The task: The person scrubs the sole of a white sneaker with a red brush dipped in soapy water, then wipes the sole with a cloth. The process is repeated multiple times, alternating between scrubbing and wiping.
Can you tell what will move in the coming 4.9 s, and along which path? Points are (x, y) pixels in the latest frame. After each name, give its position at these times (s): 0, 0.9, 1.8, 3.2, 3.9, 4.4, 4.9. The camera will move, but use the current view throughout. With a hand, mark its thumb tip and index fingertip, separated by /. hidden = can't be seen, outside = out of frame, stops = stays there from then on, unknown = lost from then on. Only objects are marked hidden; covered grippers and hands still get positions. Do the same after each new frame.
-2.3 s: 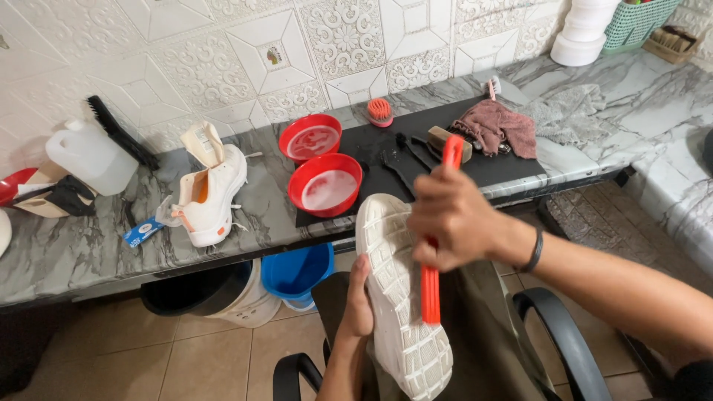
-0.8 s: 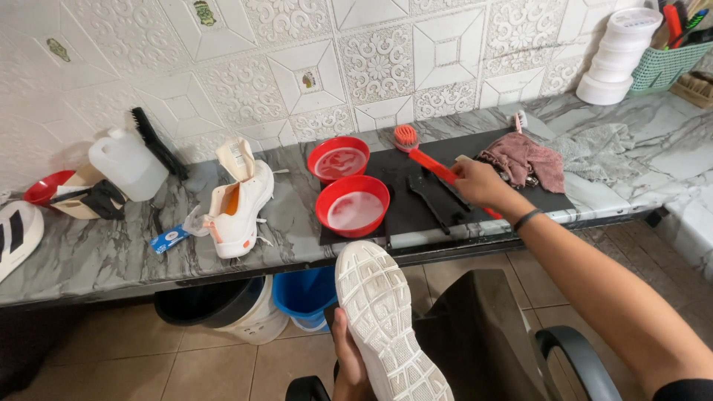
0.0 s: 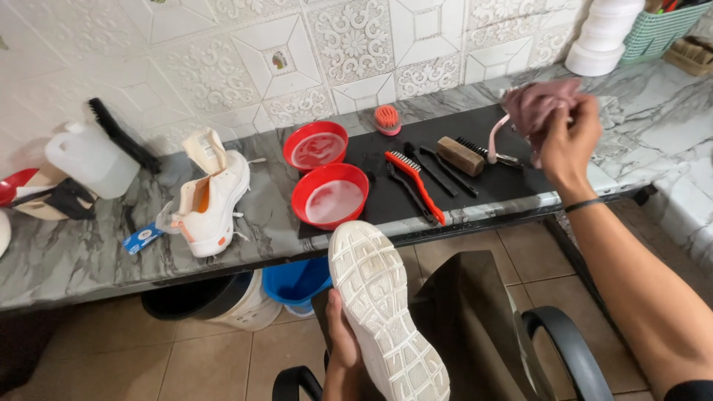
white sneaker with grid-tread sole: (384, 312) (415, 329) (401, 312) (342, 327) (353, 328) (354, 329) (364, 333)
pink cloth: (540, 109) (418, 266) (451, 224) (515, 134) stops
small black detail brush: (366, 219) (366, 219) (366, 219) (366, 219) (367, 218) (343, 133) (339, 177)
left hand: (330, 293)/(361, 260) (369, 280)/(385, 262) (348, 285)/(383, 254) (298, 326)/(354, 298) (319, 327)/(348, 295) (322, 327)/(342, 293) (330, 334)/(339, 305)
right hand: (566, 100)/(565, 105) (426, 298)/(400, 267) (478, 252)/(457, 232) (416, 170)/(418, 169) (363, 214)/(390, 206) (368, 134)/(370, 136) (372, 169)/(359, 160)

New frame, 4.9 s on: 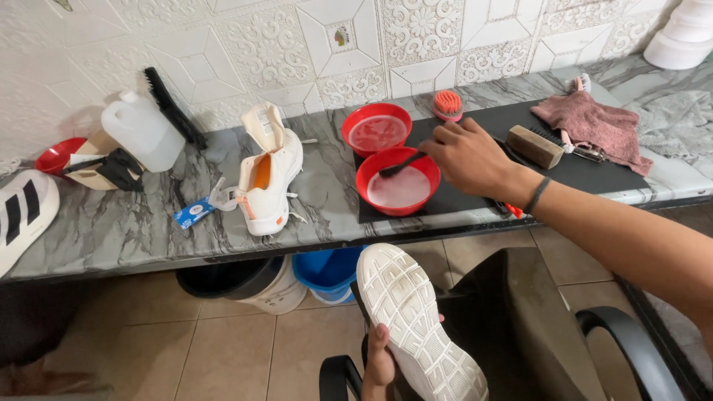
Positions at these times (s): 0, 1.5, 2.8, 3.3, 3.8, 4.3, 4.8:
white sneaker with grid-tread sole: (414, 325) (500, 339) (459, 335) (450, 330) (467, 333) (496, 330) (487, 337)
small black detail brush: (410, 162) (516, 288) (531, 264) (516, 250) (516, 286) (515, 262) (572, 223)
left hand: (381, 324)/(385, 295) (494, 347)/(479, 281) (422, 341)/(431, 297) (424, 331)/(426, 293) (440, 332)/(445, 295) (506, 338)/(496, 300) (495, 352)/(480, 299)
right hand: (437, 156)/(424, 146) (541, 286)/(550, 281) (545, 289)/(553, 271) (526, 268)/(542, 253) (527, 289)/(531, 267) (521, 267)/(535, 258) (538, 234)/(559, 236)

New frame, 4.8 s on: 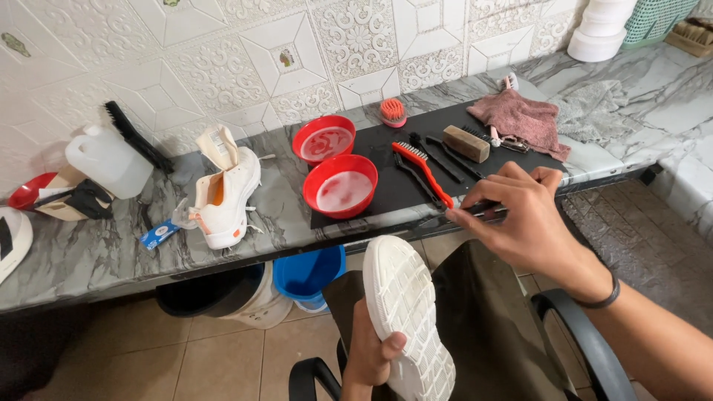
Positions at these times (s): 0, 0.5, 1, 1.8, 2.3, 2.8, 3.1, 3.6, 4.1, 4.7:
white sneaker with grid-tread sole: (408, 319) (404, 322) (398, 318) (407, 313) (410, 315) (382, 310) (376, 309) (386, 300) (404, 300) (406, 304)
pink cloth: (520, 120) (520, 120) (520, 120) (520, 120) (520, 120) (520, 120) (520, 120) (529, 114) (572, 103) (422, 238)
small black detail brush: (479, 209) (448, 224) (456, 245) (421, 264) (420, 260) (401, 210) (393, 188) stops
left hand: (405, 330)/(409, 286) (370, 335)/(382, 296) (394, 346)/(376, 288) (420, 339)/(400, 300) (425, 335)/(409, 296) (384, 319)/(374, 273) (380, 322)/(367, 277) (392, 311)/(373, 269) (404, 316)/(402, 271) (407, 313)/(398, 277)
right hand: (448, 221)/(468, 222) (447, 222)/(467, 219) (467, 248)/(472, 255) (430, 274)/(434, 278) (426, 268)/(429, 274) (419, 174)/(411, 176) (443, 130)/(438, 127) (544, 95)/(543, 96) (626, 46)/(623, 48) (424, 269)/(422, 260)

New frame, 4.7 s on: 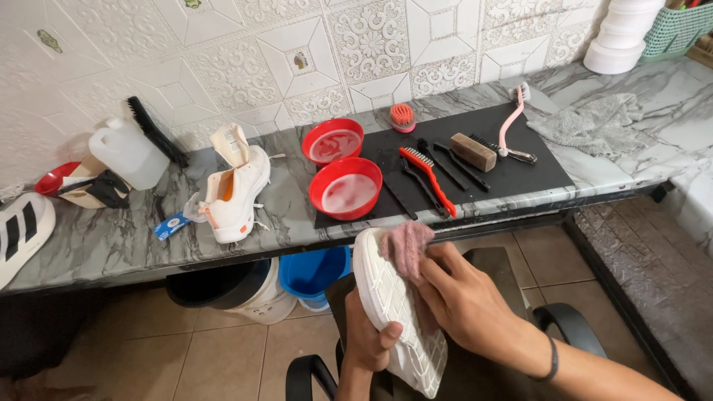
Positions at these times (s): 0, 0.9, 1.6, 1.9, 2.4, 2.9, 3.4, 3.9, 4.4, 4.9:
white sneaker with grid-tread sole: (399, 312) (414, 329) (415, 329) (417, 331) (410, 332) (407, 322) (405, 323) (406, 323) (378, 321) (357, 322)
pink cloth: (410, 250) (398, 258) (417, 281) (387, 282) (383, 273) (395, 265) (443, 253) (408, 242) (524, 159) (550, 139)
left hand: (398, 321)/(394, 284) (410, 323)/(420, 285) (391, 304)/(413, 274) (388, 303)/(402, 283) (365, 312)/(391, 266) (373, 310)/(395, 267) (371, 311)/(398, 272) (379, 317)/(393, 262) (336, 338)/(370, 289) (311, 329)/(355, 290)
right hand: (419, 278)/(418, 270) (436, 272)/(409, 246) (429, 273)/(418, 275) (416, 305)/(401, 294) (411, 301)/(396, 284) (414, 290)/(408, 281) (456, 273)/(442, 241) (438, 278)/(418, 257) (527, 158)/(513, 138) (431, 185)/(444, 184)

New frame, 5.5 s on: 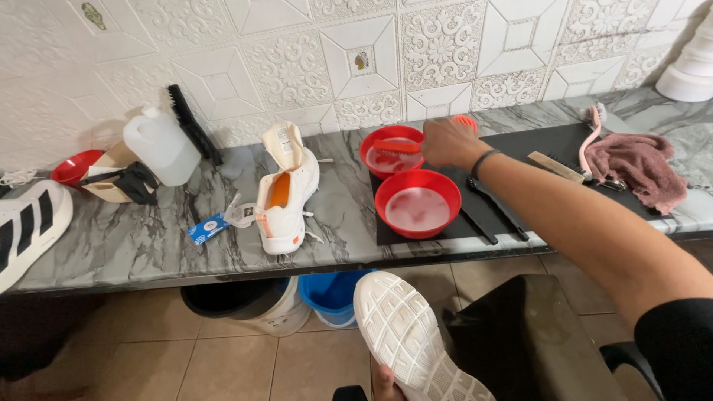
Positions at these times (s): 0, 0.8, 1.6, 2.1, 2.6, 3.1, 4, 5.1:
white sneaker with grid-tread sole: (412, 340) (422, 351) (421, 346) (421, 353) (469, 354) (509, 353) (508, 362) (516, 356)
long red scrub brush: (421, 148) (454, 203) (454, 202) (470, 198) (614, 234) outside (630, 277) (609, 318)
left hand: (380, 367)/(382, 311) (386, 362)/(393, 317) (386, 358)/(393, 315) (381, 359)/(404, 316) (411, 331)/(448, 286) (461, 310)/(490, 281) (463, 291)/(494, 279) (473, 273)/(520, 282)
right hand: (422, 146)/(431, 141) (449, 204)/(458, 195) (452, 203)/(454, 195) (463, 198)/(455, 182) (562, 217)/(549, 217) (568, 245)/(600, 238) (521, 265)/(544, 264) (518, 299)/(537, 294)

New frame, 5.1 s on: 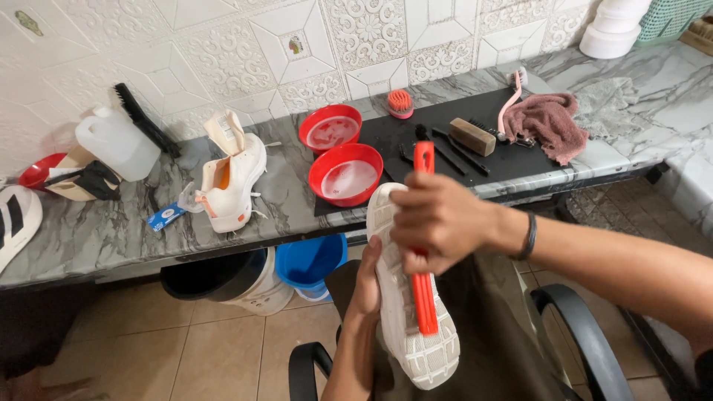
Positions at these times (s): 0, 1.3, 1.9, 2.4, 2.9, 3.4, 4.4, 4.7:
white sneaker with grid-tread sole: (410, 292) (411, 284) (405, 283) (403, 283) (408, 284) (409, 286) (415, 284) (420, 280)
long red scrub brush: (422, 239) (433, 203) (440, 198) (446, 193) (443, 216) (447, 202) (458, 184) (470, 197)
left hand: (373, 225)/(416, 230) (372, 234)/(403, 221) (358, 231)/(387, 209) (351, 232)/(379, 209) (363, 237)/(391, 217) (371, 251)/(396, 228) (387, 263)/(400, 220) (398, 268)/(406, 218)
right hand: (400, 242)/(421, 237) (412, 210)/(437, 209) (419, 203)/(445, 204) (424, 205)/(449, 204) (421, 208)/(447, 211) (429, 196)/(452, 196) (444, 185)/(461, 197) (460, 181)/(481, 201)

